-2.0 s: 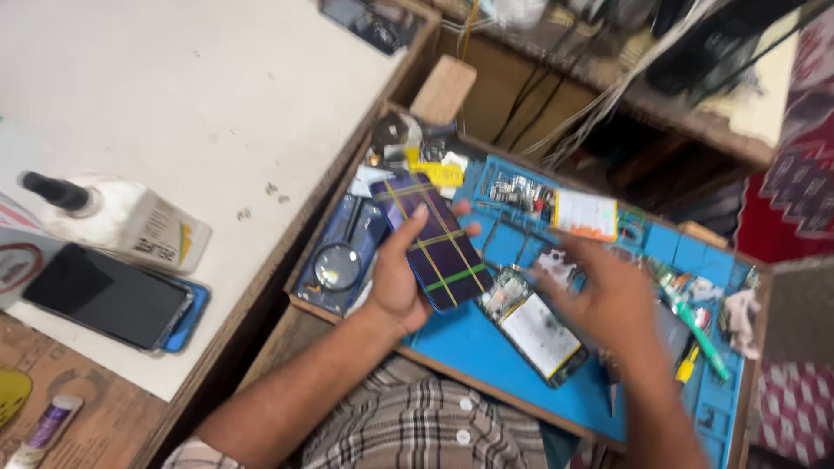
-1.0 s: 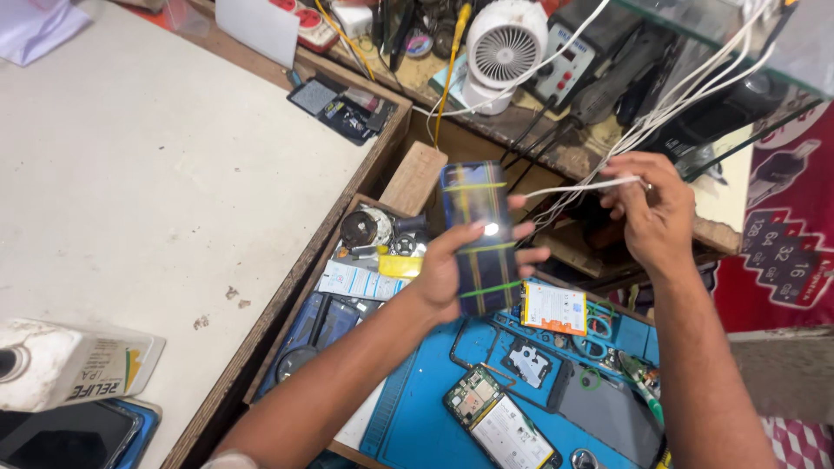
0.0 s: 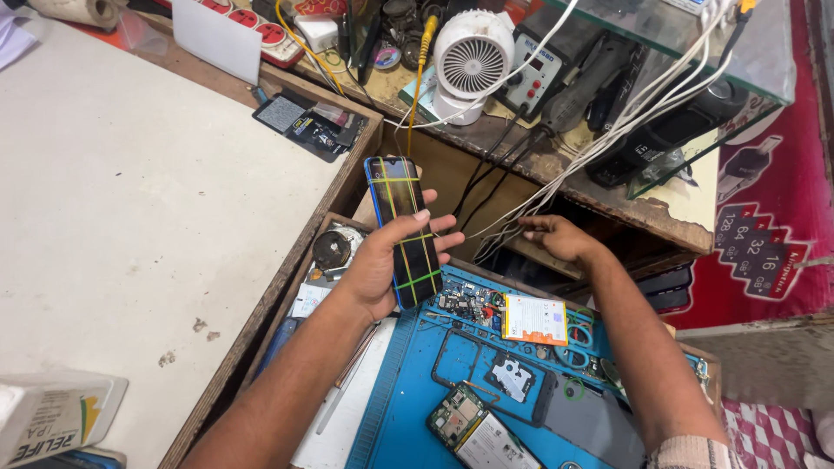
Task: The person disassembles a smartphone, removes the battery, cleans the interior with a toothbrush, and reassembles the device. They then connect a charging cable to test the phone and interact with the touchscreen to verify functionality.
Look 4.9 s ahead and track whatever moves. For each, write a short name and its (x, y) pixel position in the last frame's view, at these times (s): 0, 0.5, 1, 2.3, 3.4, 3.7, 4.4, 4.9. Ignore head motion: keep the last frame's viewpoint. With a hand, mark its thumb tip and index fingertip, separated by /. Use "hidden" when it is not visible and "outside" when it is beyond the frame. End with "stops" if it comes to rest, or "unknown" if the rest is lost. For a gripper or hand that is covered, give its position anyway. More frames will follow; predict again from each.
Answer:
smartphone wrapped in rubber bands: (404, 232) (465, 239) (589, 258) (512, 210) (500, 213) (500, 218) (473, 217) (357, 250)
bunch of white charging cables: (541, 199) (582, 205) (628, 164) (765, 246) (589, 271) (595, 252) (608, 251) (587, 198)
left hand: (422, 215)/(434, 195) (493, 232)/(498, 211) (606, 265)/(644, 231) (535, 190)/(535, 199) (478, 180)/(515, 163) (482, 184)/(515, 167) (456, 187)/(484, 171) (337, 231)/(367, 189)
right hand: (528, 237)/(519, 225) (595, 252)/(605, 244) (641, 214)/(632, 202) outside (623, 248)/(602, 235) (692, 244)/(638, 217) (635, 237)/(648, 222) (543, 240)/(542, 235)

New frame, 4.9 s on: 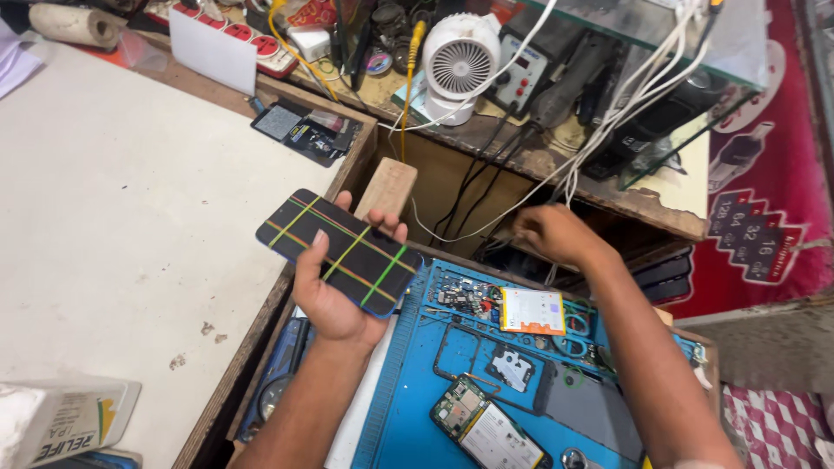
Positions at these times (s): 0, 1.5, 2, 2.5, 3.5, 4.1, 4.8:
smartphone wrapped in rubber bands: (340, 251) (354, 286) (441, 215) (494, 239) (556, 265) (567, 274) (423, 185)
bunch of white charging cables: (568, 193) (495, 219) (559, 230) (553, 269) (534, 212) (530, 207) (549, 189)
left hand: (320, 234)/(349, 193) (359, 276)/(388, 244) (437, 209)/(468, 164) (506, 289)/(524, 235) (534, 312)/(576, 283) (549, 316)/(578, 294) (379, 162)/(423, 167)
right hand: (529, 236)/(528, 231) (498, 225)/(496, 221) (587, 249)/(580, 234) (596, 279)/(568, 247) (527, 225)/(517, 214) (520, 213)/(518, 192) (538, 168)/(541, 157)

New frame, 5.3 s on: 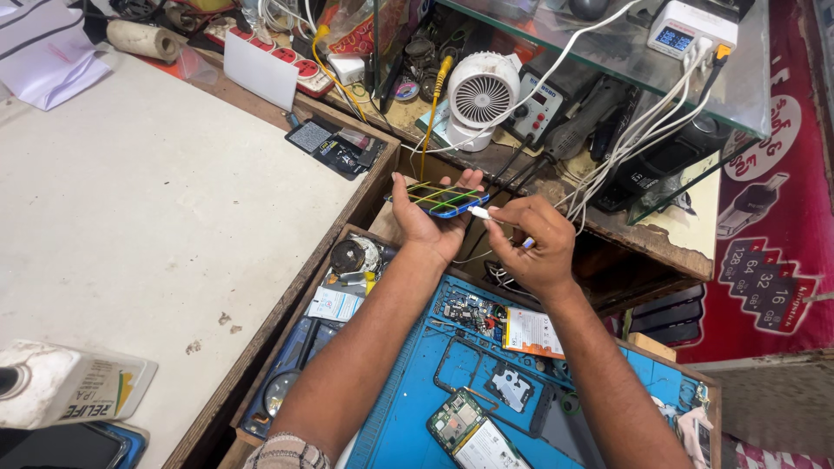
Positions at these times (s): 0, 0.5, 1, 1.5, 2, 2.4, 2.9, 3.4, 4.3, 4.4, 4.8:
smartphone wrapped in rubber bands: (439, 198) (421, 184) (423, 187) (403, 170) (464, 284) (467, 331) (455, 345) (461, 345) (465, 345) (466, 344) (439, 324)
bunch of white charging cables: (563, 212) (567, 207) (568, 207) (551, 222) (534, 247) (534, 247) (534, 247) (534, 247) (523, 281) (524, 280) (558, 241)
left hand: (392, 173)/(442, 178) (385, 168)/(425, 141) (428, 173)/(429, 141) (437, 166)/(412, 128) (499, 319)/(481, 250) (449, 404)/(446, 348) (319, 422)/(321, 340) (281, 397)/(274, 342) (436, 373)/(464, 311) (436, 371)/(464, 307) (412, 357)/(430, 291)
right hand: (489, 221)/(494, 212) (494, 230)/(499, 221) (496, 238)/(502, 234) (546, 224)/(553, 207) (492, 363)/(513, 277) (497, 384)/(493, 306) (482, 397)/(478, 321) (510, 390)/(508, 325) (514, 367)/(517, 355) (517, 364)/(520, 353) (645, 235)/(651, 228)

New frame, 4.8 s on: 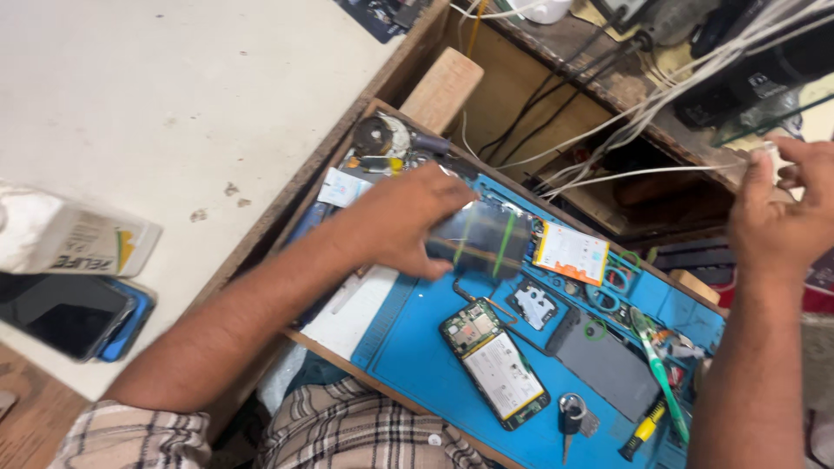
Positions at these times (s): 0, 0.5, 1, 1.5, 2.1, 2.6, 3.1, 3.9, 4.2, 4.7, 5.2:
smartphone wrapped in rubber bands: (476, 238) (510, 277) (483, 248) stops
bunch of white charging cables: (612, 167) (581, 155) stops
black smartphone in clear case: (59, 313) (59, 313) (59, 313) (2, 292) outside outside (451, 280) (567, 280) (562, 280) (560, 275) (555, 276)
blue phone with round camera: (128, 323) (128, 323) (128, 323) (128, 323) (58, 373) (53, 347) stops
left hand: (439, 269)/(471, 201) (480, 300)/(522, 239) (443, 298)/(453, 238) (64, 264)/outside (28, 323)/outside outside (478, 319)/(447, 227) (546, 257)/(556, 220) (539, 259)/(549, 222) (530, 260)/(542, 213) (535, 252)/(542, 213)
right hand: (740, 172)/(752, 164) (590, 260)/(607, 232) (570, 265)/(577, 246) (555, 275)/(559, 255) (550, 287)/(553, 264) (569, 326)/(571, 296) (538, 372)/(543, 325) (539, 323)/(579, 283) (535, 321)/(571, 282) (549, 332)/(575, 273) (574, 318)/(567, 275)

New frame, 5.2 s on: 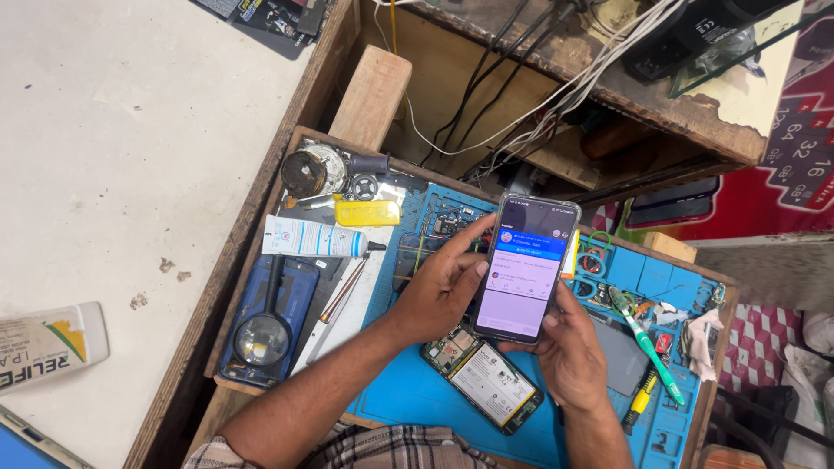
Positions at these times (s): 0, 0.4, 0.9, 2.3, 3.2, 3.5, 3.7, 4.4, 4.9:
right hand: (548, 317)/(537, 268) (503, 342)/(536, 264) (497, 334)/(540, 260) (580, 331)/(570, 322) (552, 333)/(551, 322) (536, 343)/(527, 327) (536, 345)/(526, 325) (530, 335)/(547, 312) (514, 322)/(571, 248)

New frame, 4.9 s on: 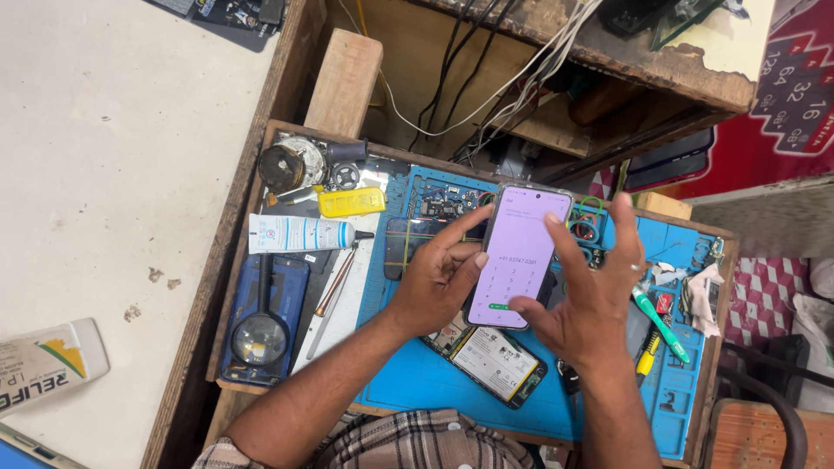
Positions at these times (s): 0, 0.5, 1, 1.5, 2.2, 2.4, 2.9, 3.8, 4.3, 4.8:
black smartphone in clear case: (517, 257) (517, 252) (512, 248) (512, 248) (527, 272) (517, 256) (356, 249) (311, 287) stops
left hand: (487, 260)/(489, 207) (482, 255)/(484, 203) (477, 249)/(476, 199) (476, 250)/(478, 199) (498, 270)/(506, 218) (482, 256)/(488, 206) (312, 262)/(321, 225) (263, 295)/(261, 264) (235, 311)/(226, 267) (222, 319)/(217, 280)
right hand: (504, 302)/(556, 223) (548, 304)/(545, 290) (531, 320)/(529, 307) (560, 322)/(548, 318) (512, 295)/(584, 220) (505, 332)/(540, 269) (490, 352)/(501, 307) (347, 428)/(347, 385) (340, 408)/(357, 351) (341, 405)/(347, 346)

